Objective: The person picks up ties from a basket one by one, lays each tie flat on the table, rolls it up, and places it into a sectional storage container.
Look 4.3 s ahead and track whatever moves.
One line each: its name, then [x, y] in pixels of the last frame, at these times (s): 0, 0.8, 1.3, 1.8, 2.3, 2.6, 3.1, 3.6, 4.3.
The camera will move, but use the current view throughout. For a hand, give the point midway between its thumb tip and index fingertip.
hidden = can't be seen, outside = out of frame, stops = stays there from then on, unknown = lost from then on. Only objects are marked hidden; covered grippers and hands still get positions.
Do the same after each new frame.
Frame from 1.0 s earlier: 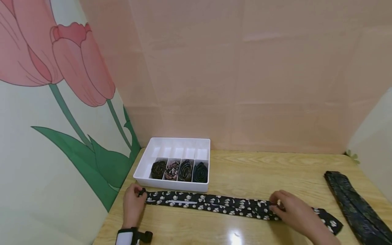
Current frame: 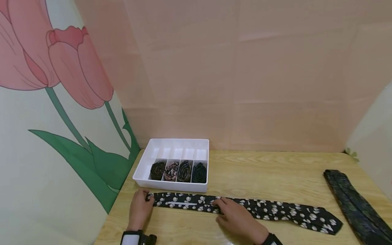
black tie with white flowers: [247, 206] [251, 208] [255, 209] stops
left hand: [160, 194] [173, 194] [187, 195] [187, 205] [189, 203] [188, 203] [189, 204] [194, 204] [199, 205]
right hand: [224, 211] [224, 212] [224, 212] [224, 212] [203, 205] [192, 202] [195, 205] [198, 203] [201, 205]

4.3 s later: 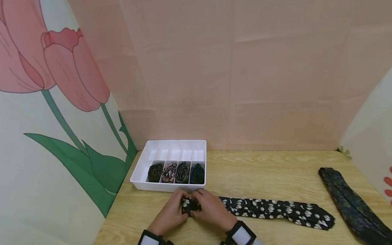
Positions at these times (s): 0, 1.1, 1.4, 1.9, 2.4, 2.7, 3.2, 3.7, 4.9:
black tie with white flowers: [256, 208] [256, 209] [253, 210] [251, 210] [251, 209] [252, 209] [251, 209] [252, 208] [209, 208]
left hand: [198, 206] [204, 206] [204, 207] [205, 207] [208, 209] [209, 209] [212, 209] [212, 209] [217, 208]
right hand: [201, 206] [207, 206] [207, 208] [208, 208] [211, 209] [215, 211] [216, 212] [218, 212] [220, 211]

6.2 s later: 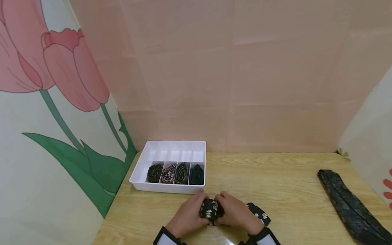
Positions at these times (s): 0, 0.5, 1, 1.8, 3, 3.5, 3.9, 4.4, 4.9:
left hand: [218, 210] [220, 208] [219, 208] [221, 209] [221, 209] [222, 202] [222, 202] [223, 205] [220, 204]
right hand: [224, 214] [224, 215] [228, 213] [225, 213] [224, 211] [227, 214] [224, 210] [222, 207] [222, 206]

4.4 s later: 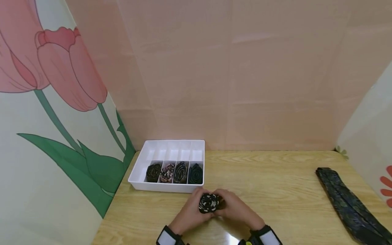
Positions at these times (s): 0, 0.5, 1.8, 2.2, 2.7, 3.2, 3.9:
black tie with white flowers: [209, 203] [207, 203] [137, 165] [142, 167] [142, 167] [142, 171] hidden
left hand: [221, 204] [219, 203] [148, 165] [151, 168] [150, 169] [148, 171] unknown

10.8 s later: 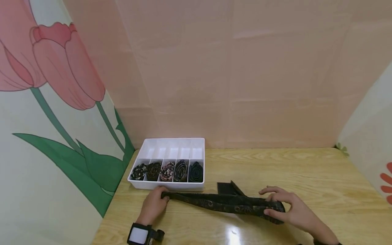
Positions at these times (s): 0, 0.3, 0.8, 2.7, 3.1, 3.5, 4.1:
dark navy patterned tie: [230, 203] [232, 206] [247, 211] [243, 207] [251, 208] stops
left hand: [179, 196] [177, 195] [163, 193] [150, 193] [154, 194] [155, 194] [157, 192]
right hand: [277, 210] [286, 213] [302, 211] [314, 207] [226, 221] [207, 215] [208, 215]

